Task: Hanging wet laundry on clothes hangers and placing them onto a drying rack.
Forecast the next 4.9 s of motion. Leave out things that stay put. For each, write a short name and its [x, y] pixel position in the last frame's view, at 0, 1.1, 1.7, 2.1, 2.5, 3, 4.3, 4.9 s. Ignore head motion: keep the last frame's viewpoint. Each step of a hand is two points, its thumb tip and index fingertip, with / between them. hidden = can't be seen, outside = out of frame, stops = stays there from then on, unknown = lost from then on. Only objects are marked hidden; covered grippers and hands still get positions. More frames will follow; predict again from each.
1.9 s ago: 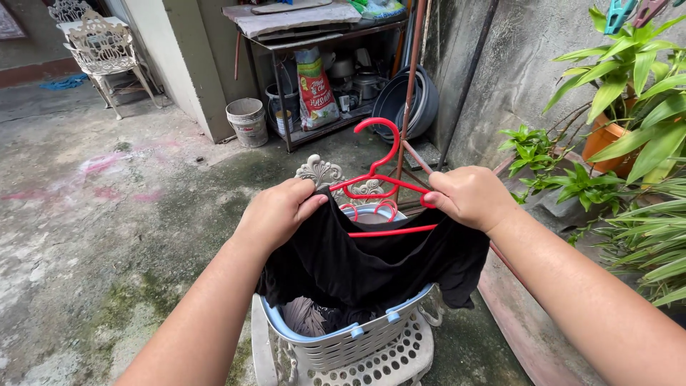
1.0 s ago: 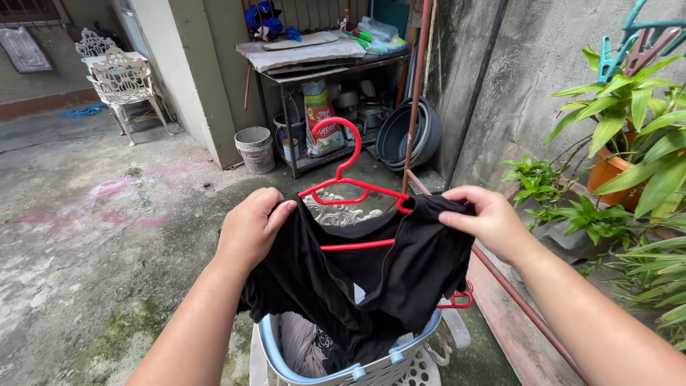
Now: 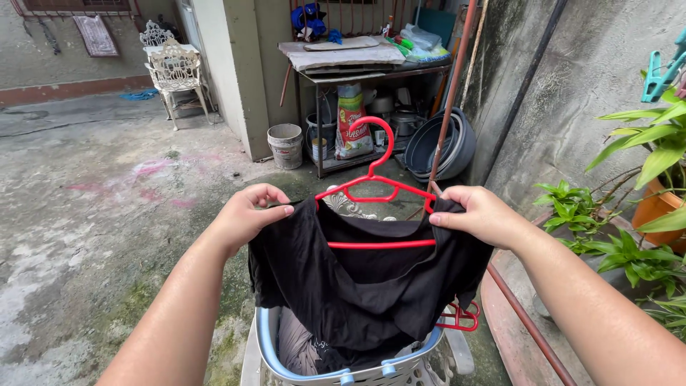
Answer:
black T-shirt: [364, 279] [527, 156] outside outside outside outside outside outside
red plastic hanger: [373, 193] outside hidden hidden hidden hidden outside outside
left hand: [290, 210]/[282, 209] [398, 227]/[399, 210] outside unknown
right hand: [433, 219]/[437, 217] outside unknown

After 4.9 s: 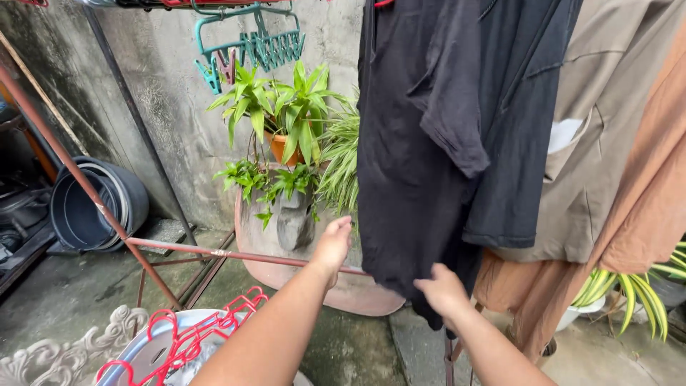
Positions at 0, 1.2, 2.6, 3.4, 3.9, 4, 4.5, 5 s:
black T-shirt: [418, 161] [380, 251] stops
left hand: [350, 227]/[350, 217] outside outside outside outside outside outside outside
right hand: [434, 273]/[442, 270] [243, 279]/[197, 296] outside outside outside outside [68, 368]/outside outside

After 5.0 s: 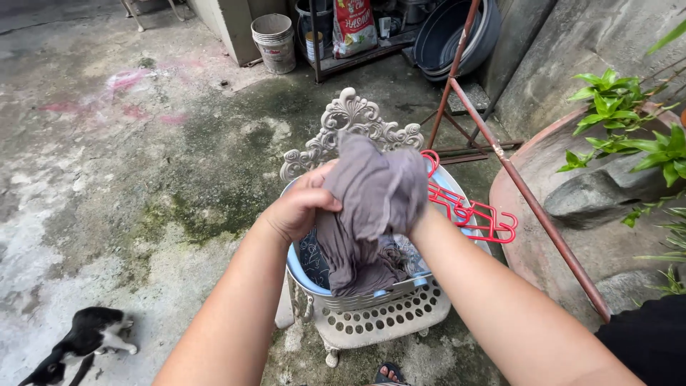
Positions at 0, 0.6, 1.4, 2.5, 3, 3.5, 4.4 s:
gray-mauve T-shirt: [367, 209] [340, 245] [345, 220] [361, 245] [368, 242] [359, 242] [353, 245]
red plastic hanger: [456, 206] [456, 206] [456, 206] [456, 206] [456, 206] [456, 206] [422, 200]
left hand: [330, 201]/[353, 159] [341, 184]/[350, 192] [294, 156]/[294, 170] [361, 194]/[359, 208] [358, 198]/[359, 205] [325, 223]/[336, 216] [313, 199]/[328, 180]
right hand: [370, 173]/[345, 171] [369, 151]/[354, 122] [402, 178]/[386, 170] [376, 207]/[362, 195] [386, 202]/[371, 191] [406, 219]/[382, 210] [420, 184]/[421, 184]

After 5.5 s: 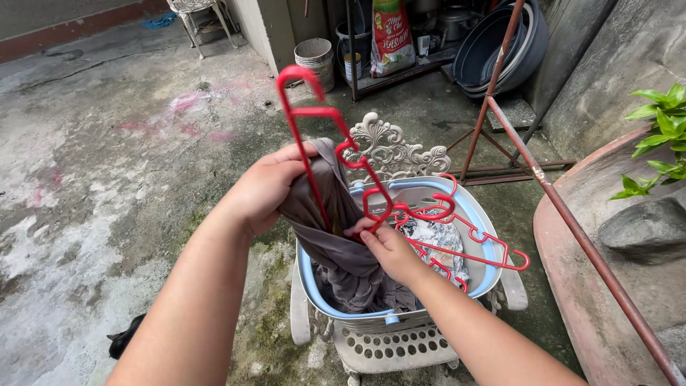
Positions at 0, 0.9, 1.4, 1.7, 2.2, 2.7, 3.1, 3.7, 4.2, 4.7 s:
gray-mauve T-shirt: [338, 236] [371, 271] [361, 269] [359, 269] [373, 254] [376, 265] [362, 244] [356, 235] [345, 243] [356, 244]
red plastic hanger: [359, 188] [381, 212] [370, 223] [366, 207] [388, 194] [379, 199] [344, 147] [326, 126] [327, 151] [333, 142]
left hand: [312, 164]/[330, 155] [261, 129]/[315, 173] [300, 152]/[309, 169] [312, 159]/[313, 168] [326, 157]/[326, 149] [367, 198]/[342, 195] [324, 150]/[304, 161] [295, 126]/[276, 136] [307, 152]/[295, 155] [310, 139]/[292, 150]
right hand: [362, 233]/[352, 235] [443, 260]/[452, 260] [412, 260]/[411, 249] [392, 225]/[404, 231] [408, 205]/[422, 212] [446, 170]/[412, 179] [483, 180]/[514, 148] [532, 180]/[493, 150] [473, 180]/[452, 170] [444, 199]/[450, 171]

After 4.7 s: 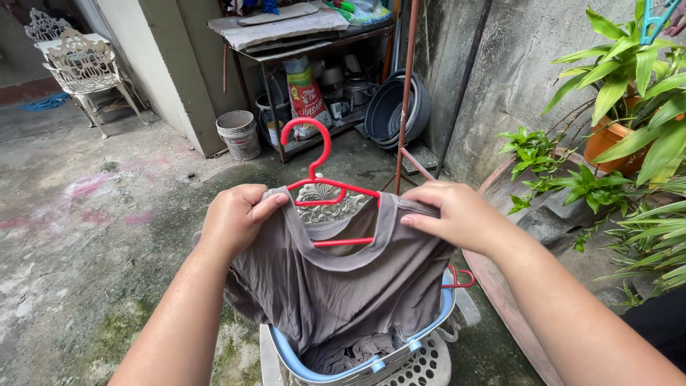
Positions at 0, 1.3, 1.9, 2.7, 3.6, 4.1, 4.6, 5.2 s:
gray-mauve T-shirt: [343, 279] [415, 203] outside outside outside outside outside outside
red plastic hanger: [319, 193] [463, 31] hidden hidden hidden outside outside hidden
left hand: [284, 195]/[265, 208] [266, 63]/[262, 42] outside outside outside outside outside [623, 262]/[619, 268]
right hand: [406, 223]/[403, 201] [579, 85]/[570, 89] unknown

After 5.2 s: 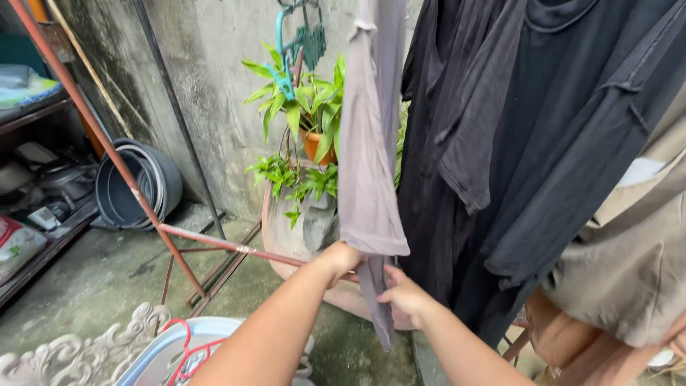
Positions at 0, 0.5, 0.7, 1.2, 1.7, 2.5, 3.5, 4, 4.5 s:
gray-mauve T-shirt: [370, 172] [367, 187] [312, 294] stops
red plastic hanger: hidden [216, 341] [216, 341] [216, 341] [216, 341] [216, 341] [212, 333] [221, 333] [202, 329]
left hand: [371, 248]/[374, 249] [314, 265]/[313, 271] [170, 308]/[245, 268] outside outside outside outside outside/[238, 375] [202, 381]/[196, 375]
right hand: [382, 293]/[380, 268] [405, 280]/[377, 273] [439, 280]/[392, 250] [393, 273]/[338, 247] [215, 373]/[203, 305] outside/[200, 373] [225, 357]/[213, 359] [240, 324]/[235, 318] [217, 312]/[216, 307]

